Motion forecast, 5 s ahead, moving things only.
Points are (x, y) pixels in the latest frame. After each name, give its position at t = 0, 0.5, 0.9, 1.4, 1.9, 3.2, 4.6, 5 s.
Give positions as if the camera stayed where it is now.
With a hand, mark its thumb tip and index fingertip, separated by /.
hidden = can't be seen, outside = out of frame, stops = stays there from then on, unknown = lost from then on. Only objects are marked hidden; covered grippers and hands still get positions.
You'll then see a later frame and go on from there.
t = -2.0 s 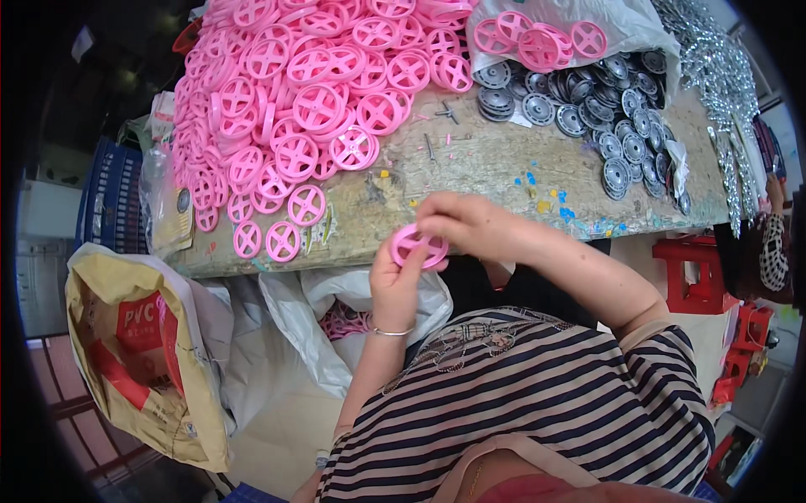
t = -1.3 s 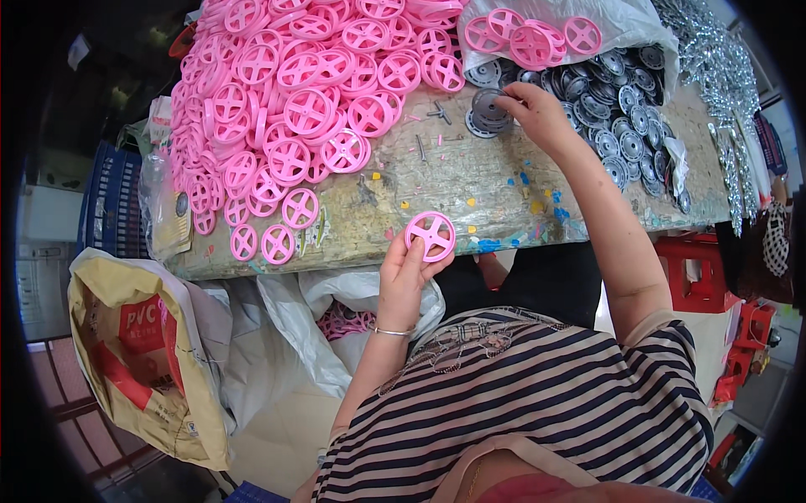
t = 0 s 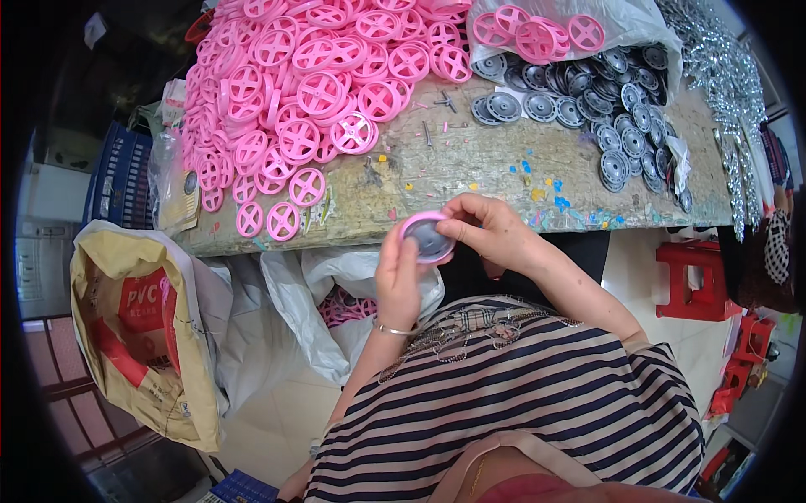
pink plastic wheel: (427, 238) (344, 299) hidden hidden hidden hidden hidden hidden
grey hubcap disc: (428, 239) (344, 298) hidden hidden hidden hidden hidden hidden
grey hubcap disc: (504, 107) (504, 107) (504, 107) (504, 107) (504, 107) (526, 107) (461, 213) (459, 226)
left hand: (405, 241)/(409, 220) (335, 302)/(325, 293) (286, 219)/(249, 216) (346, 179)/(295, 155) (355, 179)/(314, 155) (437, 204)/(448, 190) (444, 220)/(445, 193) (446, 224)/(445, 204)
right hand: (446, 223)/(446, 217) (350, 161)/(358, 98) (329, 154)/(313, 91) (339, 154)/(316, 124) (407, 151)/(389, 119) (520, 113)/(526, 98) (469, 212)/(461, 186) (465, 221)/(462, 214)

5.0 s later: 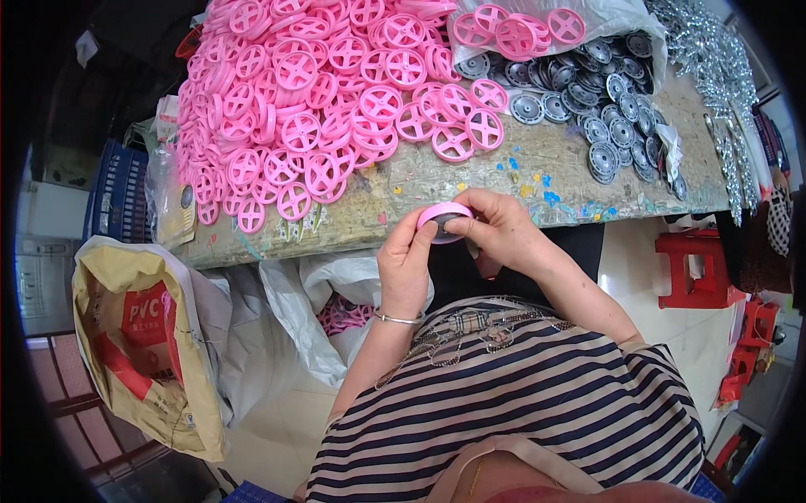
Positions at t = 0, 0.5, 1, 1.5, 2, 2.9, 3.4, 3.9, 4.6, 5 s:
pink plastic wheel: (445, 220) (330, 300) hidden hidden hidden hidden hidden hidden hidden hidden
grey hubcap disc: (445, 226) (333, 302) hidden hidden hidden hidden hidden hidden hidden hidden
pink plastic wheel: (485, 130) (485, 130) (459, 124) (440, 230) (440, 209) (446, 215) (436, 241) (345, 311) hidden hidden
grey hubcap disc: (526, 108) (526, 108) (526, 108) (526, 108) (451, 205) (445, 222) (438, 247) hidden hidden hidden
pink plastic wheel: (489, 96) (489, 96) (489, 96) (489, 96) (489, 96) (489, 96) (489, 96) (483, 131) (446, 220) (448, 213)
grey hubcap disc: (602, 160) (602, 160) (602, 160) (602, 160) (602, 160) (602, 160) (602, 160) (602, 160) (602, 158) (534, 150)
left hand: (432, 225)/(431, 206) (325, 297)/(322, 288) (382, 253)/(384, 232) (426, 224)/(437, 215) (425, 216)/(434, 197) (427, 226)/(429, 199) (426, 230)/(437, 215) (330, 298)/(323, 289) (425, 222)/(434, 207) (434, 218)/(439, 200)
right hand: (451, 221)/(448, 215) (503, 127)/(497, 118) (471, 153)/(473, 140) (519, 122)/(523, 102) (467, 193)/(456, 168) (451, 218)/(445, 214) (437, 238)/(429, 231) (477, 150)/(488, 112) (592, 168)/(609, 141) (542, 159)/(538, 143)

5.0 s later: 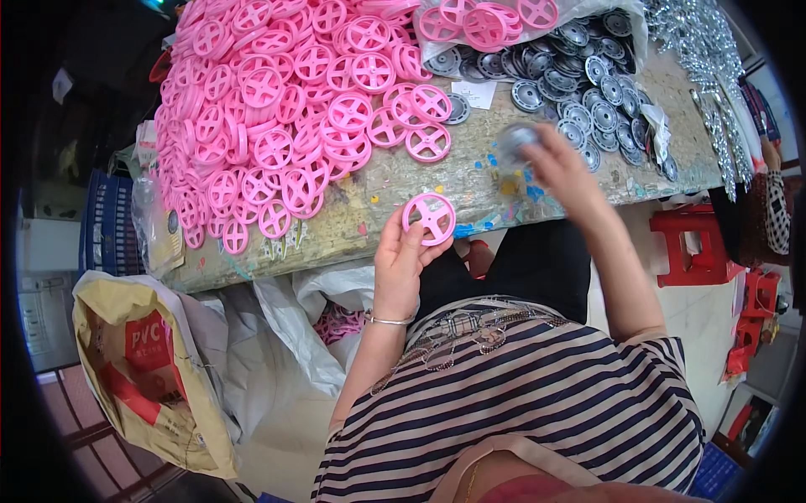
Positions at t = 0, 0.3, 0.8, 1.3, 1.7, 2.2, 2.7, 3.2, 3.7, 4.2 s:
pink plastic wheel: (428, 219) (433, 216) (429, 233) (422, 232) (324, 319) hidden hidden hidden hidden hidden
grey hubcap disc: (516, 143) (434, 218) (430, 239) (421, 237) (326, 321) hidden hidden hidden hidden hidden
pink plastic wheel: (427, 142) (427, 142) (427, 142) (427, 142) (430, 140) (424, 224) (419, 244) (418, 218) (429, 227) (324, 315)
grey hubcap disc: (455, 109) (455, 109) (455, 109) (455, 109) (455, 109) (455, 109) (445, 151) (434, 199) (429, 233) (325, 316)
left hand: (416, 223)/(420, 204) (423, 229)/(419, 202) (417, 239)/(417, 213) (404, 239)/(406, 213) (315, 317)/(308, 306) (389, 236)/(375, 213) (405, 230)/(422, 230) (407, 221)/(416, 200) (422, 235)/(424, 208) (311, 315)/(312, 307)
right hand: (526, 153)/(520, 135) (445, 216)/(433, 181) (431, 232)/(431, 224) (423, 240)/(419, 225) (444, 155)/(447, 132) (432, 204)/(444, 207) (459, 114)/(460, 89) (449, 196)/(432, 165) (438, 232)/(437, 217) (481, 53)/(497, 23)

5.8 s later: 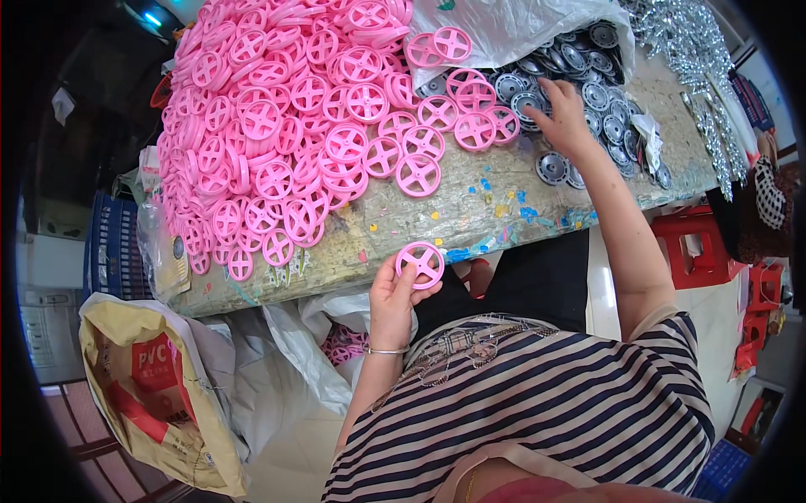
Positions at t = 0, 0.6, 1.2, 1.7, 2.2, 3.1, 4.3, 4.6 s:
pink plastic wheel: (419, 265) (418, 249) (424, 266) (334, 340) hidden hidden hidden hidden
grey hubcap disc: (531, 109) (445, 202) (424, 269) (335, 340) hidden hidden hidden hidden
pink plastic wheel: (418, 175) (418, 175) (418, 175) (416, 176) (417, 273) (434, 250) (426, 277) (356, 308)
grey hubcap disc: (553, 167) (553, 167) (553, 167) (553, 167) (553, 167) (438, 251) (425, 283) (357, 311)
left hand: (410, 265)/(415, 251) (413, 258)/(410, 236) (416, 272)/(414, 247) (316, 338)/(312, 327) (412, 271)/(399, 243) (427, 261)/(425, 235) (440, 276)/(430, 250) (344, 306)/(347, 287)
right hand: (528, 109)/(537, 85) (457, 194)/(441, 170) (429, 265)/(433, 255) (422, 191)/(424, 145) (438, 251)/(427, 257) (457, 247)/(445, 215) (429, 277)/(420, 269) (447, 224)/(443, 209)

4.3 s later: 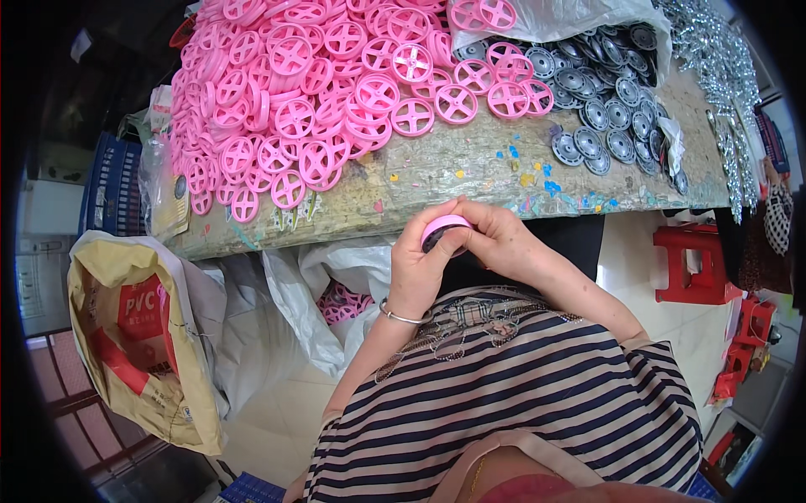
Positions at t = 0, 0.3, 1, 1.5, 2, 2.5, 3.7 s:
pink plastic wheel: (446, 233) (364, 260) hidden hidden hidden hidden hidden
grey hubcap disc: (443, 239) (368, 260) hidden hidden hidden hidden hidden
pink plastic wheel: (508, 99) (508, 99) (452, 214) (439, 232) (444, 238) (445, 240) (445, 220)
left hand: (461, 233)/(453, 206) (353, 256)/(358, 237) (445, 220)/(435, 188) (430, 226)/(435, 206) (432, 233)/(435, 214) (432, 234)/(437, 216) (437, 227)/(434, 204)
right hand: (448, 234)/(439, 226) (472, 182)/(469, 168) (462, 243)/(467, 228) (566, 134)/(567, 126) (703, 177)/(704, 168) (690, 167)/(692, 151) (550, 96)/(545, 92)

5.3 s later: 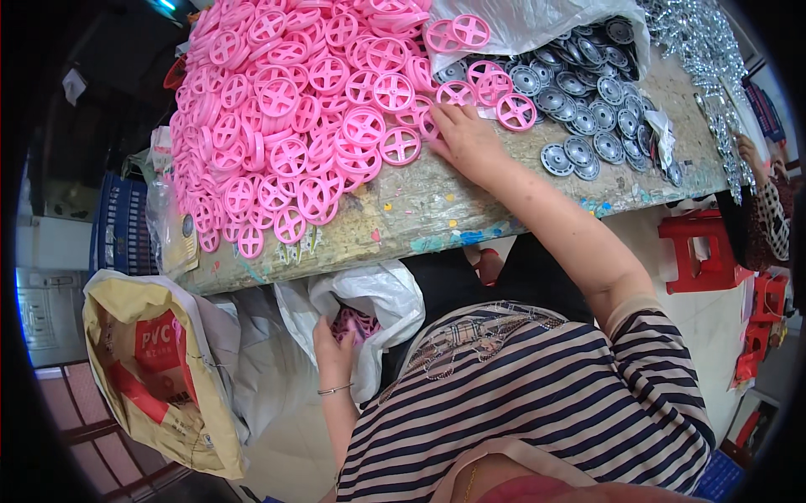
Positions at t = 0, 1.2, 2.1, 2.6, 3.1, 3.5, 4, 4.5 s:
pink plastic wheel: (456, 97) (431, 230) (382, 279) hidden hidden hidden hidden hidden
grey hubcap disc: hidden (506, 120) (384, 280) hidden hidden hidden hidden hidden
pink plastic wheel: (432, 124) (443, 141) (443, 141) (439, 159) (436, 251) (432, 240) (433, 233) (384, 283)
grey hubcap disc: (557, 160) (557, 160) (557, 160) (557, 160) (552, 158) (519, 120) (435, 235) (386, 284)
left hand: (340, 328)/(323, 310) (417, 234)/(423, 214) (363, 282)/(363, 265) (359, 289)/(340, 267) (422, 245)/(432, 233) (424, 244)/(425, 224) (430, 242)/(424, 214) (366, 284)/(367, 266)
right hand: (433, 137)/(437, 110) (505, 124)/(513, 120) (436, 210)/(439, 192) (441, 169)/(440, 168) (547, 173)/(554, 147) (527, 110)/(523, 107) (441, 228)/(443, 211) (435, 219)/(434, 209)

